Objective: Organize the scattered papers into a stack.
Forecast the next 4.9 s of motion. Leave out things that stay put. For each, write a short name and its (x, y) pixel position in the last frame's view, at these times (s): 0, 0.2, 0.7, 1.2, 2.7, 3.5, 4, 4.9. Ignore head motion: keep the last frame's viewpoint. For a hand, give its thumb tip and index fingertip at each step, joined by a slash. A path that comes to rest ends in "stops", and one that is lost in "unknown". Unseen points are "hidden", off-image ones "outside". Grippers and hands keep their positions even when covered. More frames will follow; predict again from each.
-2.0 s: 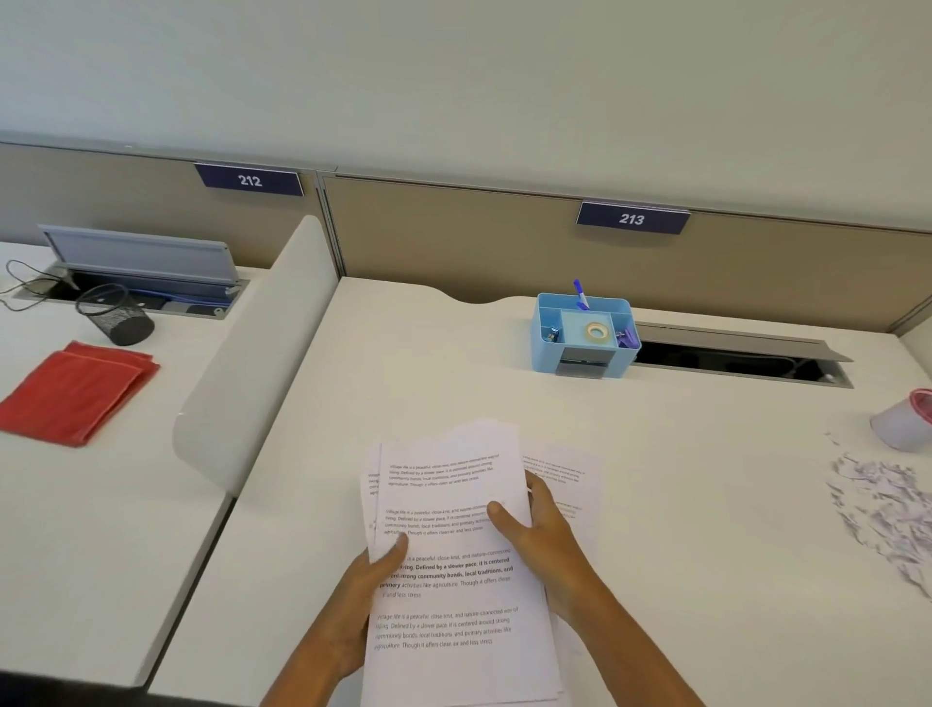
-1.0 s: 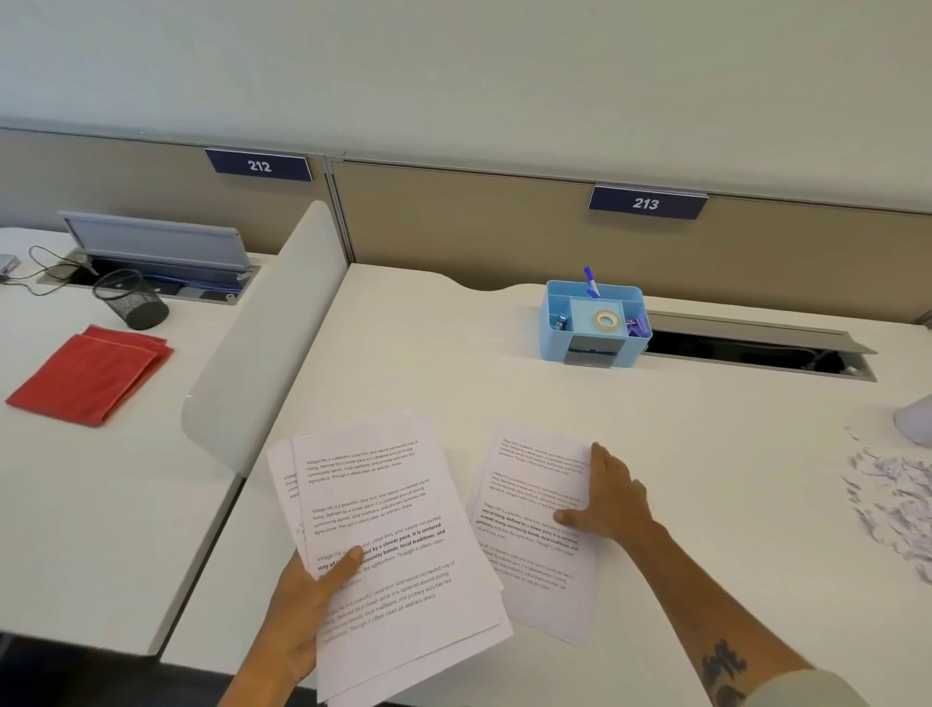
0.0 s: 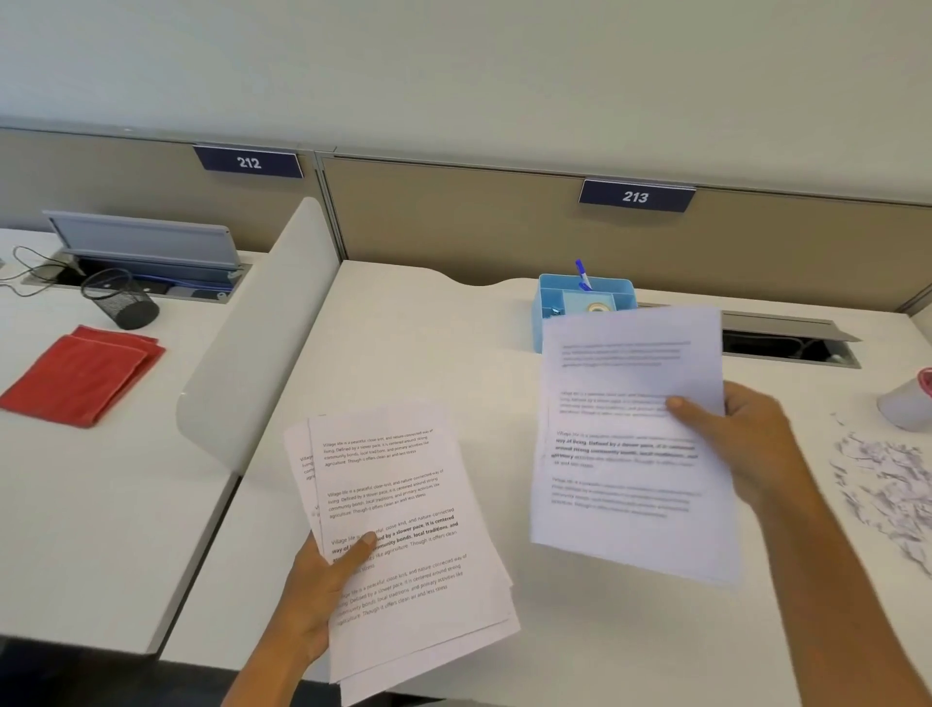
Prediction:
stack of printed papers: (405, 547) (410, 542) (389, 531) (477, 555) (513, 462) (512, 465) (516, 460) (476, 464)
printed paper sheet: (635, 442) (608, 444) (495, 535) (481, 541) (513, 465) (512, 466) (516, 461) (476, 464)
left hand: (379, 539)/(369, 508) (390, 538)/(383, 508) (428, 528)/(422, 499) (408, 490)/(447, 495) (477, 470)/(443, 421) (468, 470)/(451, 432) (478, 475)/(465, 443) (455, 481)/(435, 449)
right hand: (668, 404)/(673, 396) (645, 405)/(640, 394) (519, 483)/(523, 473) (512, 505)/(515, 482) (537, 479)/(570, 444) (548, 473)/(561, 451) (542, 478)/(556, 453) (543, 503)/(547, 484)

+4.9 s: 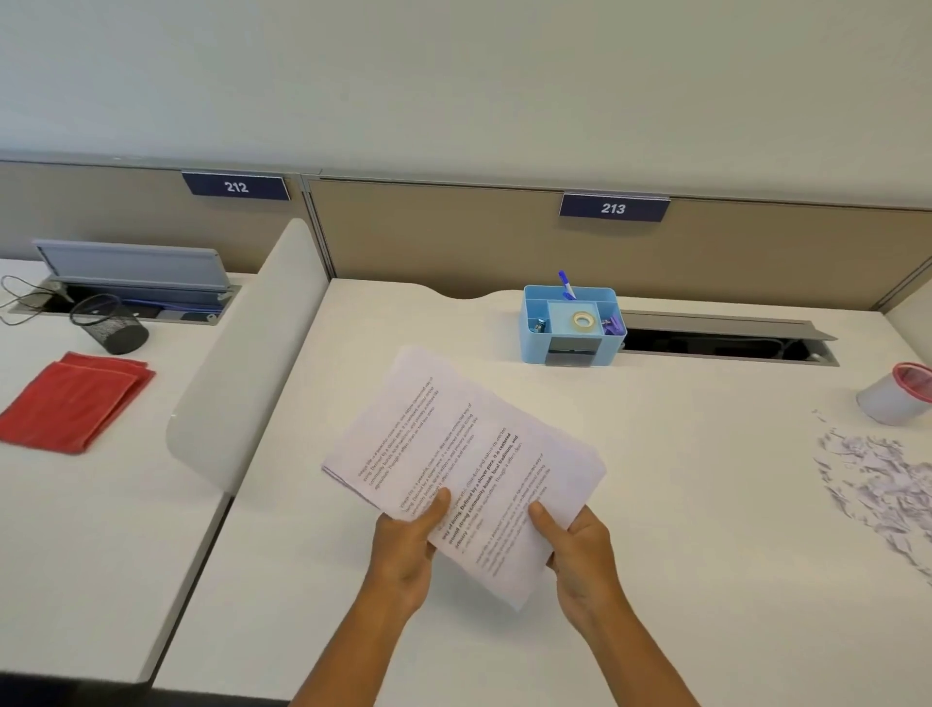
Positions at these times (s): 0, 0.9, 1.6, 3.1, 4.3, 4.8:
stack of printed papers: (466, 474) (514, 483) (515, 484) (512, 478) (498, 476) (475, 463)
printed paper sheet: (466, 474) (514, 483) (515, 484) (512, 478) (498, 476) (475, 463)
left hand: (445, 491)/(425, 460) (440, 481)/(423, 459) (443, 469)/(424, 437) (485, 483)/(473, 455) (465, 471)/(455, 458) (446, 471)/(425, 451)
right hand: (532, 509)/(537, 491) (574, 500)/(591, 478) (569, 499)/(588, 479) (546, 474)/(546, 458) (540, 490)/(551, 464) (538, 521)/(546, 496)

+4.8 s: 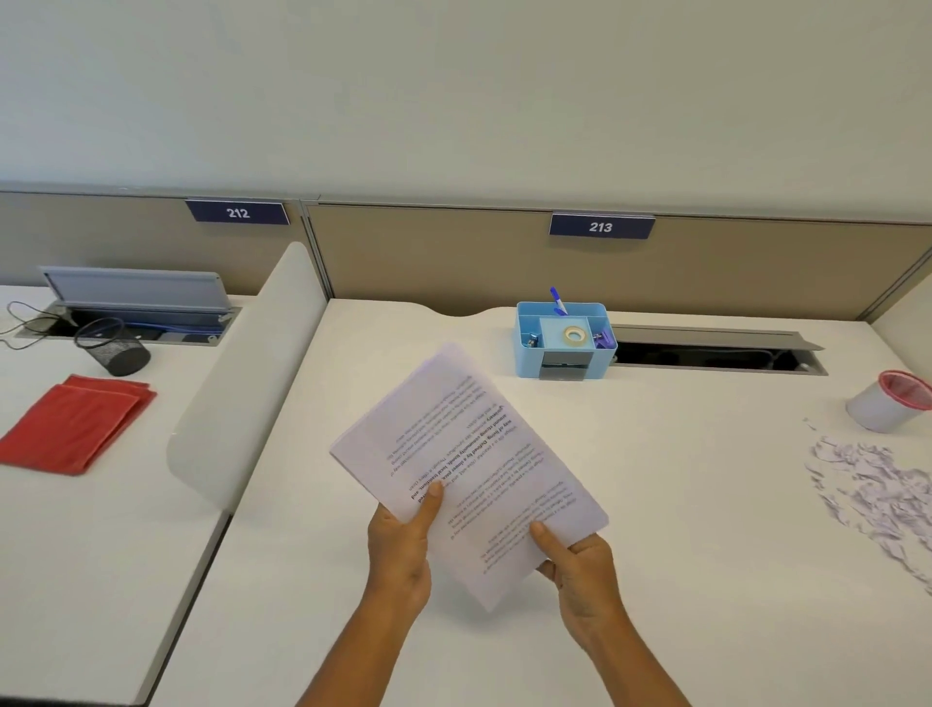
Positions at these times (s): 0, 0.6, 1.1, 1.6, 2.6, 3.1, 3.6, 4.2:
stack of printed papers: (469, 474) (502, 526) (508, 508) (503, 519) (486, 538) (468, 501) (452, 438) (455, 367)
printed paper sheet: (469, 474) (502, 526) (508, 508) (503, 519) (486, 538) (468, 501) (452, 438) (455, 367)
left hand: (439, 482)/(419, 464) (440, 519)/(432, 496) (444, 519)/(434, 515) (438, 521)/(430, 517) (450, 575)/(453, 546) (442, 546)/(437, 519) (432, 463)/(409, 434) (440, 385)/(419, 366)
right hand: (531, 530)/(539, 507) (577, 507)/(577, 490) (575, 512)/(576, 495) (576, 501)/(576, 488) (537, 472)/(586, 424) (510, 531)/(510, 513) (492, 454)/(488, 439) (484, 372)/(488, 366)

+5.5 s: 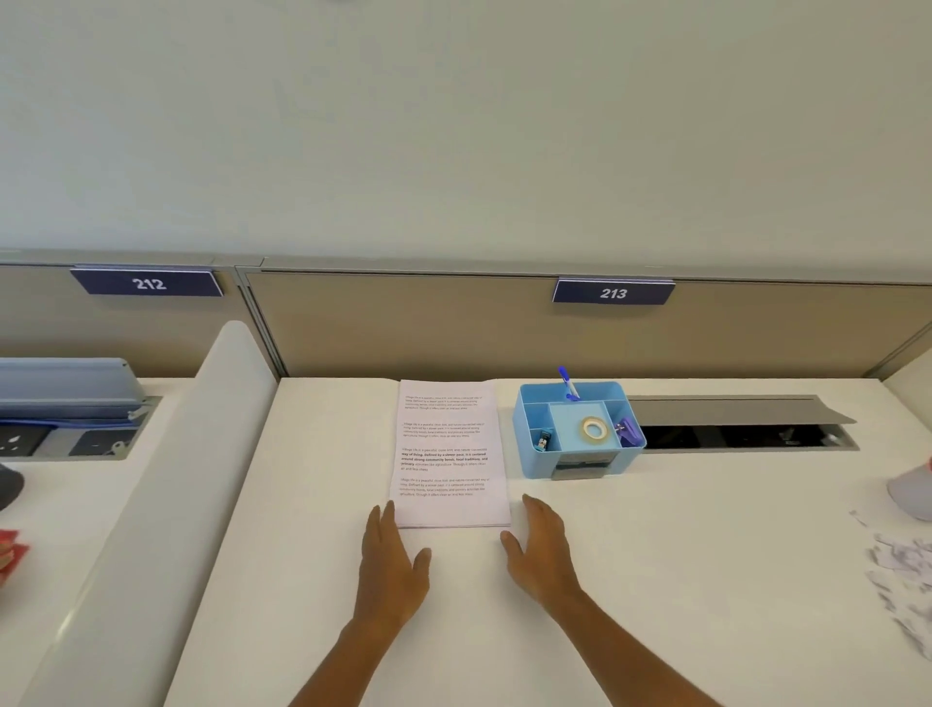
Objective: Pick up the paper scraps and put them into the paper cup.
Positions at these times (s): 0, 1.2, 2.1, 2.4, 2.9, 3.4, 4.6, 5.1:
torn paper scraps: (903, 580) (903, 580) (883, 579) (913, 586) (916, 586) (931, 589) outside outside
left hand: (424, 550)/(386, 505) outside/(638, 658) outside/(733, 691) outside/(734, 688) outside/(731, 685) outside/(733, 686) outside/(726, 686) outside/(726, 684)
right hand: (504, 530)/(527, 497) (870, 705)/(913, 658) outside (919, 640)/(927, 593) (923, 636)/(894, 613) (924, 626)/(921, 636) outside outside/(929, 475)

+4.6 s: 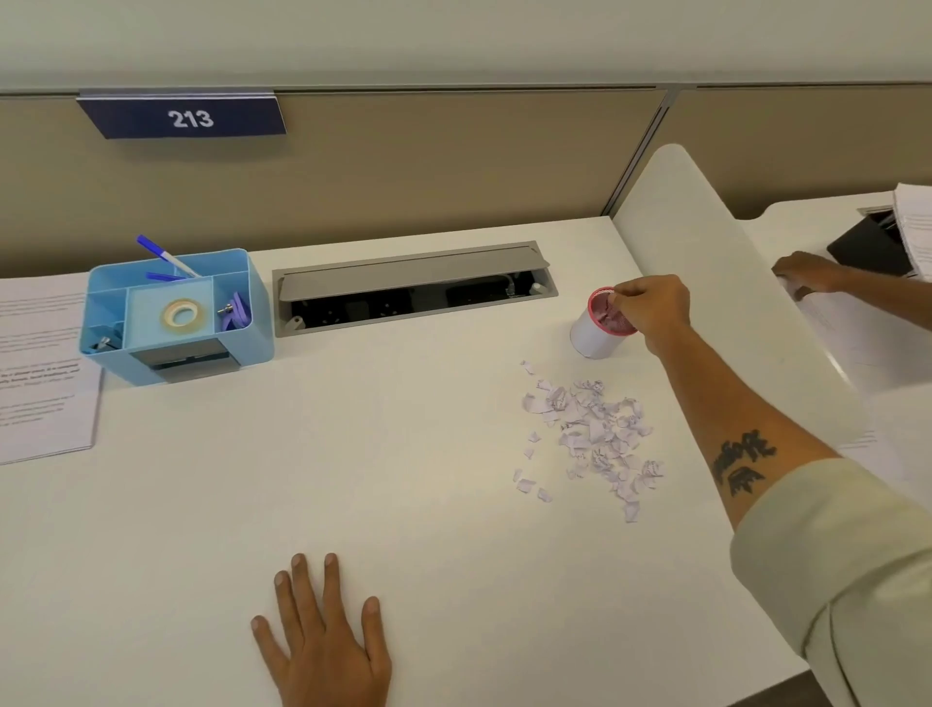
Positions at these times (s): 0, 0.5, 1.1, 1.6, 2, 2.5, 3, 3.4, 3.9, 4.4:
torn paper scraps: (594, 433) (594, 433) (610, 427) (595, 434) (560, 430) (582, 417) (619, 336) (632, 278) (609, 307) (609, 324)
right hand: (611, 296)/(617, 289) (563, 312)/(560, 313) (549, 427)/(541, 405) (560, 425)/(562, 402) (573, 436)/(562, 435) (579, 423)/(581, 427) (611, 356)/(618, 344) (623, 288)/(631, 283) (609, 310)/(616, 299) (631, 306)/(620, 296)

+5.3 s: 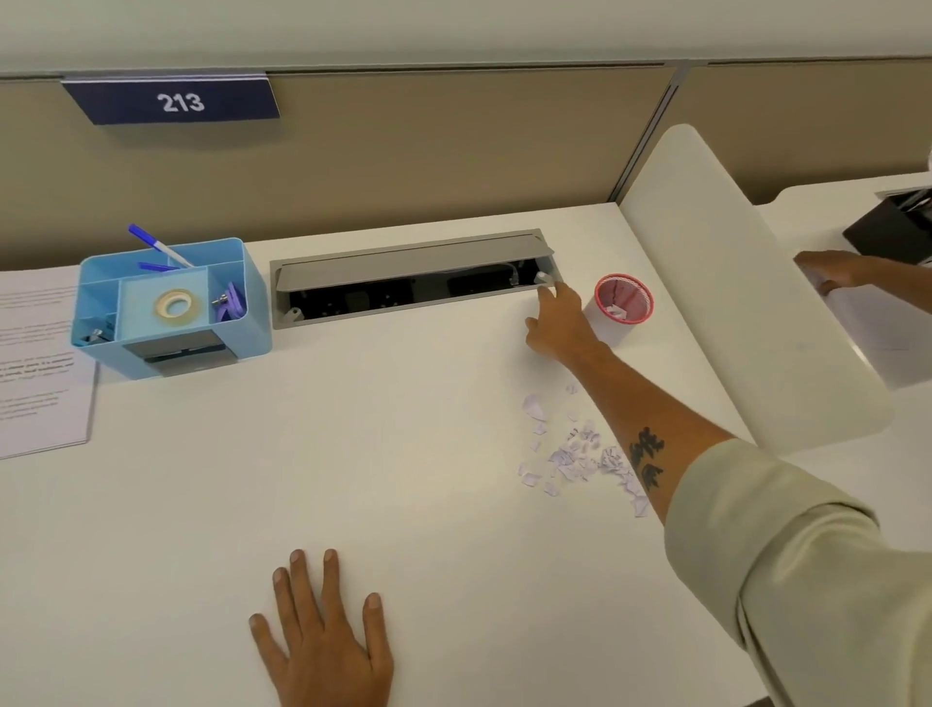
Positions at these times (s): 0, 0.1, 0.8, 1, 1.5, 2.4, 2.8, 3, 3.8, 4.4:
torn paper scraps: (617, 311) (617, 311) (617, 311) (617, 311) (617, 311) (617, 311) (582, 440) (582, 440) (634, 298) (621, 299)
right hand: (529, 319)/(545, 291) (529, 318)/(550, 292) (529, 426)/(526, 408) (576, 423)/(572, 429) (599, 398)/(635, 373) (584, 438)/(571, 395) (611, 456)/(600, 455) (611, 456)/(603, 458) (633, 309)/(636, 299) (632, 285)/(632, 278)

